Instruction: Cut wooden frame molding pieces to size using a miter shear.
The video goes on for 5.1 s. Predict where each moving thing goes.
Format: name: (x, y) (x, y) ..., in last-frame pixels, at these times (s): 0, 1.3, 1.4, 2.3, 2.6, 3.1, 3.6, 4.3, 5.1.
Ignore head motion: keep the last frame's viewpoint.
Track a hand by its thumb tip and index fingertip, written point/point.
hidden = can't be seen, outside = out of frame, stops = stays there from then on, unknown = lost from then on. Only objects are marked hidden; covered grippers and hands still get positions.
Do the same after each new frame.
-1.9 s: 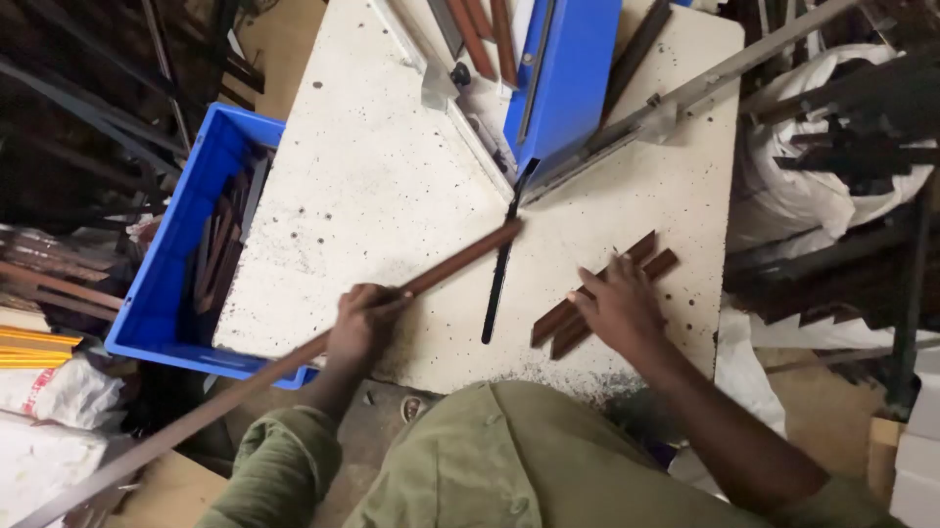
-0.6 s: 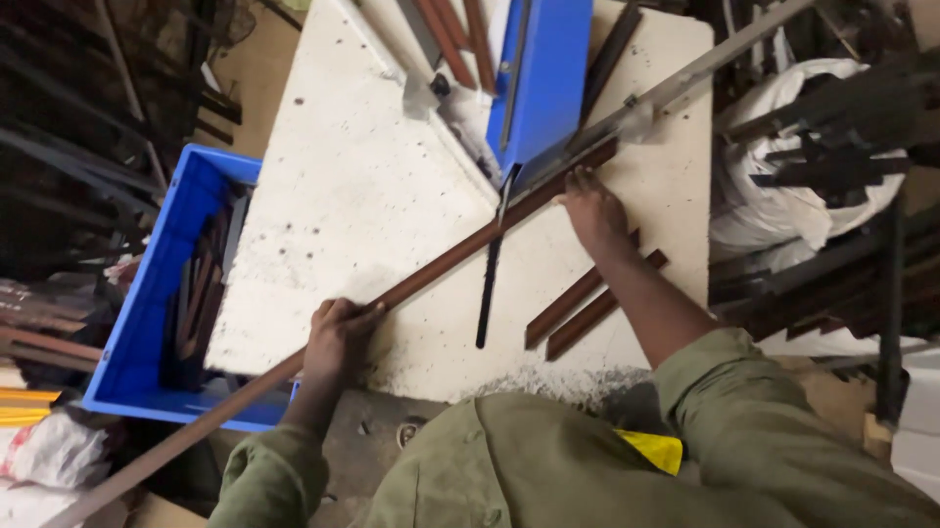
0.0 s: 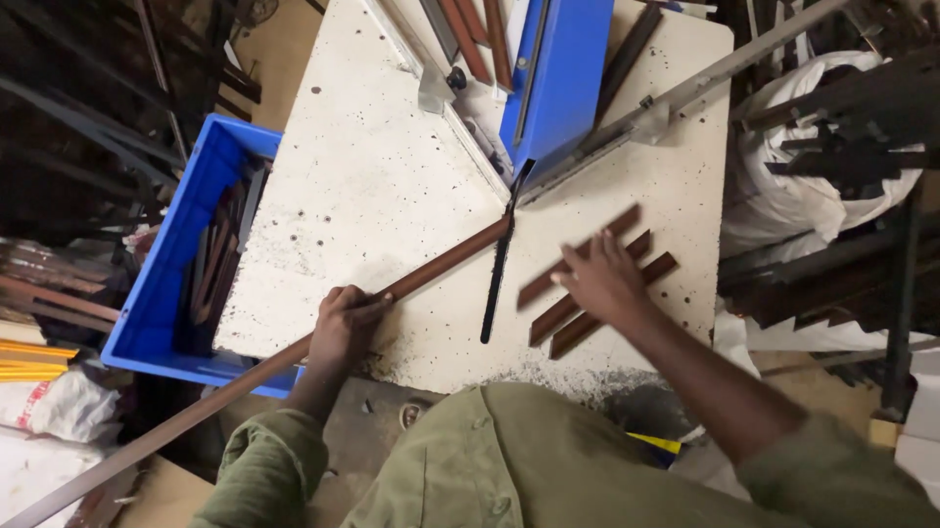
long brown molding strip: (286, 359) (377, 302) (365, 306) (340, 349) (373, 326) (380, 305) (348, 309) (290, 360) (390, 310)
short brown molding piece: (579, 257) (634, 298) stops
short brown molding piece: hidden hidden hidden hidden hidden hidden hidden (577, 210) (604, 287)
left hand: (382, 311)/(392, 297) (373, 316)/(378, 301) (375, 312)/(380, 297) (450, 303)/(455, 291) (437, 301)/(443, 287) (351, 333)/(359, 314) (366, 316)/(375, 298) (363, 327)/(369, 312) (394, 319)/(405, 298)
right hand: (555, 276)/(565, 241) (568, 198)/(592, 164) (570, 194)/(591, 162) (502, 290)/(522, 242) (528, 253)/(551, 214) (555, 204)/(584, 164) (567, 187)/(598, 151) (556, 200)/(566, 191) (553, 225)/(560, 193)

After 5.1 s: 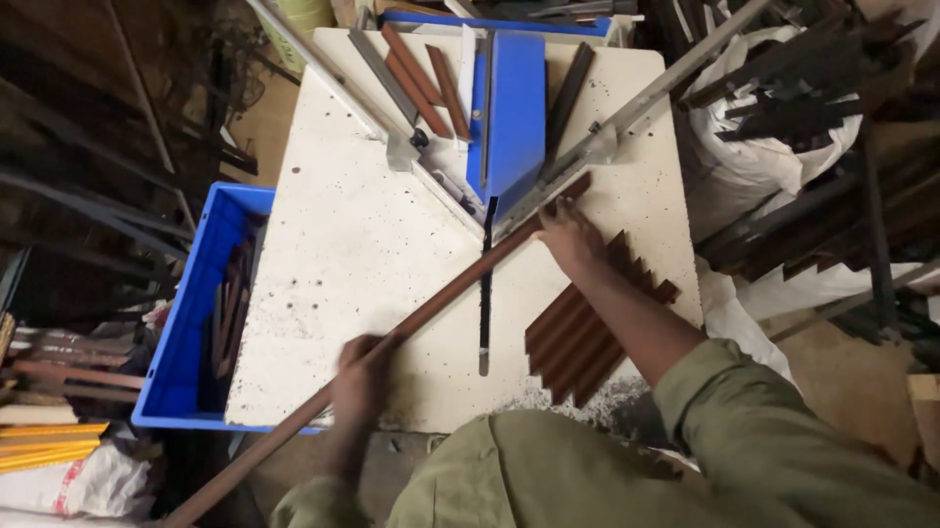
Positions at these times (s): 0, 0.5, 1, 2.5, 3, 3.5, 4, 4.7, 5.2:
long brown molding strip: (385, 348) (374, 342) (346, 351) (394, 322) (363, 340) (299, 398) (388, 359) (364, 345) (332, 362)
short brown molding piece: hidden hidden hidden hidden hidden (535, 229) (562, 278) stops
left hand: (388, 355)/(396, 333) (366, 362)/(368, 342) (370, 343)/(375, 331) (355, 363)/(357, 344) (368, 347)/(367, 331) (364, 362)/(359, 342) (462, 301)/(466, 283) (368, 353)/(375, 331) (375, 343)/(378, 324)
right hand: (534, 241)/(536, 210) (538, 219)/(551, 186) (545, 205)/(561, 182) (535, 219)/(551, 182) (541, 210)/(560, 174) (544, 249)/(542, 212) (503, 281)/(521, 242) (523, 231)/(547, 187) (525, 221)/(543, 187)

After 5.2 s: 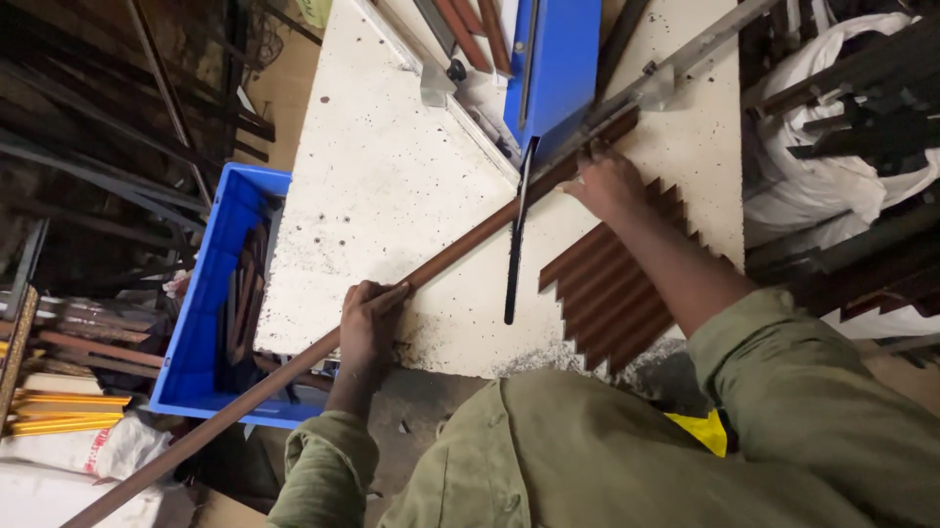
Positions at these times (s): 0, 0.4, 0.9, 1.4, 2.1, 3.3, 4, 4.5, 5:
long brown molding strip: (360, 318) (312, 358) (401, 331) (417, 295) (427, 272) (495, 238) (501, 221) (446, 264) (508, 237)
short brown molding piece: hidden (581, 193) (599, 237) stops
short brown molding piece: hidden hidden hidden hidden hidden hidden hidden (580, 190) (601, 227)
left hand: (404, 302)/(407, 283) (405, 306)/(406, 287) (498, 265)/(497, 249) (400, 323)/(412, 295) (406, 300)/(412, 284) (448, 295)/(450, 277) (415, 296)/(416, 283) (410, 304)/(411, 291) (466, 273)/(471, 262)
right hand: (561, 188)/(583, 152) (575, 215)/(574, 182) (530, 258)/(546, 221) (570, 196)/(593, 158) (576, 182)/(590, 156) (574, 206)/(585, 168) (564, 185)/(593, 147) (592, 189)/(594, 170) (595, 257)/(579, 233)

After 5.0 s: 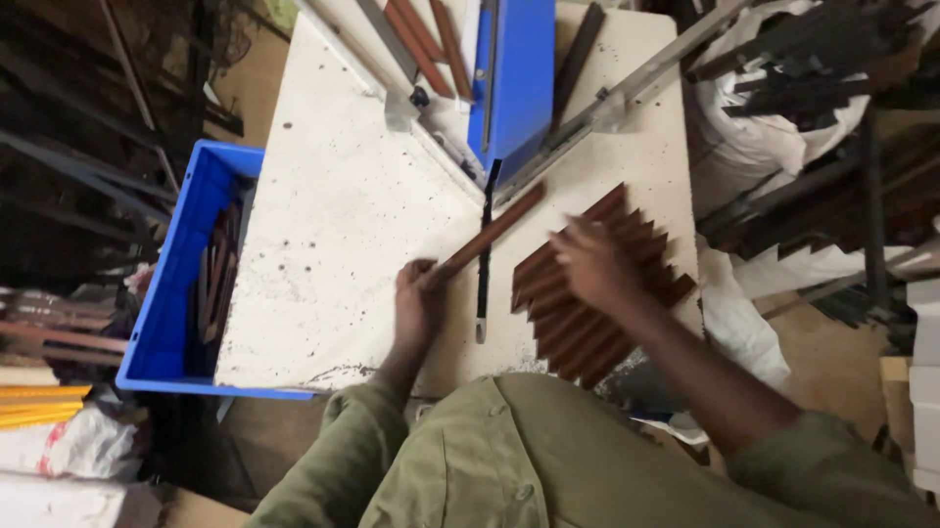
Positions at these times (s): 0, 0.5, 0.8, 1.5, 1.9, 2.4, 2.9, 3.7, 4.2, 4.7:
long brown molding strip: (482, 241) (522, 193) (516, 190) (538, 158) (540, 164) (543, 164) (545, 202) (411, 169) (415, 140) (421, 131)
left hand: (441, 278)/(446, 266) (398, 289)/(390, 265) (364, 309)/(352, 283) (350, 322)/(339, 296) (333, 299)/(322, 280) (326, 285)/(313, 267) (316, 300)/(303, 280) (451, 200)/(437, 169) (451, 186)/(425, 140) (458, 162)/(432, 120)
right hand: (567, 258)/(551, 235) (534, 211)/(545, 176) (540, 194)/(555, 160) (547, 185)/(555, 165) (536, 194)/(560, 168) (538, 194)/(556, 171) (599, 178)/(586, 169) (577, 241)/(574, 220) (614, 250)/(610, 228) (631, 240)/(627, 219)

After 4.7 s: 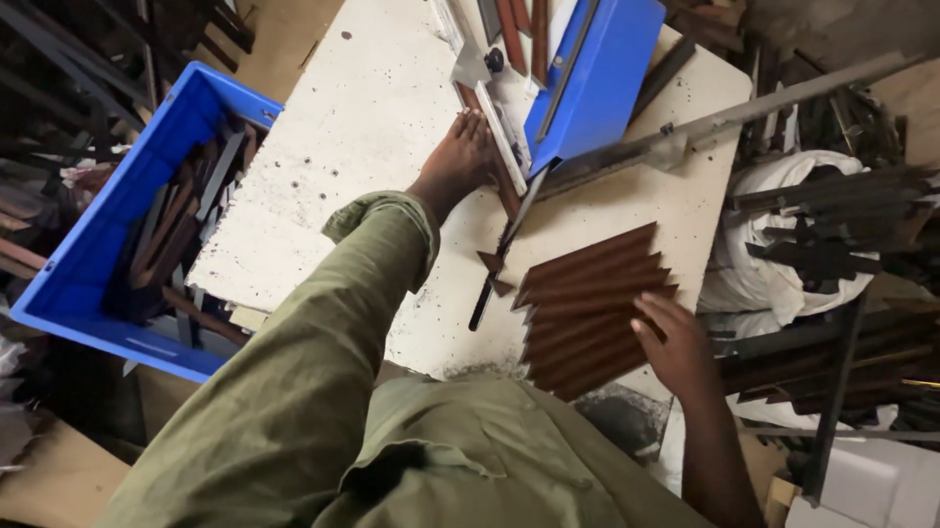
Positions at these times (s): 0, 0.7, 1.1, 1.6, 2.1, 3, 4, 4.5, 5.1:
long brown molding strip: (491, 153) (369, 218) (276, 248) stops
short brown molding piece: (586, 267) (586, 267) (586, 267) (586, 267) (586, 267) (462, 217) (492, 171) (454, 185) (314, 232)
short brown molding piece: (599, 305) (599, 305) (599, 305) (599, 305) (599, 305) (599, 305) (599, 305) (590, 325) (459, 227)
short brown molding piece: (592, 251) (571, 257) (475, 199) (489, 167) (492, 148) (286, 252) stops
left hand: (496, 176)/(487, 125) (379, 244)/(394, 203) (459, 220)/(464, 184) (488, 202)/(481, 141) (498, 182)/(489, 120) (454, 252)/(444, 212) (492, 199)/(484, 133) (478, 204)/(472, 166) (434, 258)/(428, 219)
right hand: (636, 323)/(640, 301) (621, 292)/(623, 263) (529, 274)/(536, 254) (616, 312)/(625, 292) (628, 297)/(634, 277) (521, 259)/(522, 244) (652, 337)/(654, 318) (639, 328)/(634, 301) (524, 272)/(524, 249)

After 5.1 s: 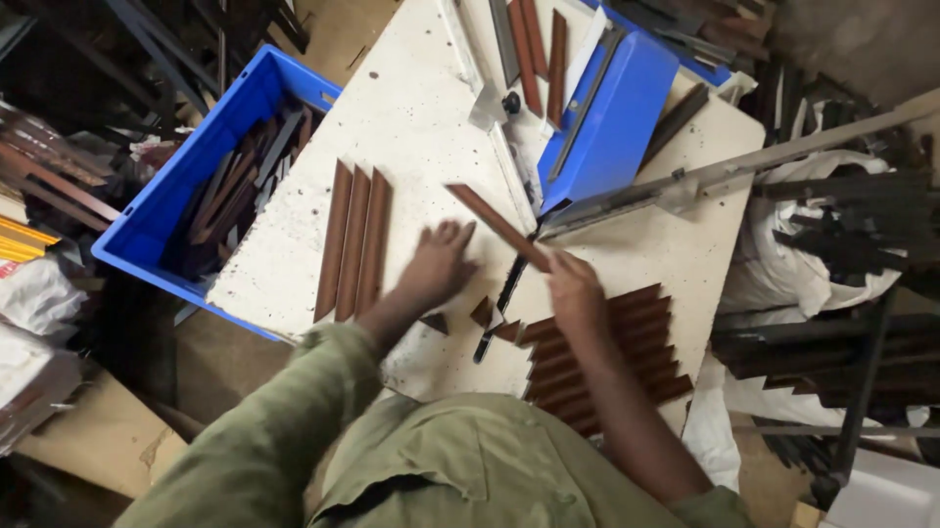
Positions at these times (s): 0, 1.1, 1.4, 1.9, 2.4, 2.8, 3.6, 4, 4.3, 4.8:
short brown molding piece: (596, 336) (596, 336) (596, 336) (596, 336) (596, 336) (596, 336) (616, 330) (606, 323) (626, 311) (636, 334)
short brown molding piece: (589, 315) (589, 315) (600, 298) (553, 258) (514, 209) (520, 195) (528, 188) (522, 194) (514, 199) (427, 240)
short brown molding piece: (501, 227) (534, 168) (508, 178) (392, 212) (405, 203) stops
left hand: (472, 258)/(469, 221) (533, 189)/(533, 149) (514, 196)/(518, 175) (412, 258)/(429, 235) (491, 209)/(512, 177) (513, 226)/(504, 157) (515, 195)/(528, 186) (504, 207)/(532, 197) (509, 209)/(531, 198) (434, 250)/(450, 235)
right hand: (556, 279)/(559, 257) (666, 342)/(671, 326) (668, 305)/(654, 277) (617, 290)/(614, 277) (630, 355)/(634, 335) (648, 367)/(653, 350) (657, 327)/(652, 301) (669, 319)/(657, 300) (670, 334)/(668, 312) (663, 359)/(668, 335)

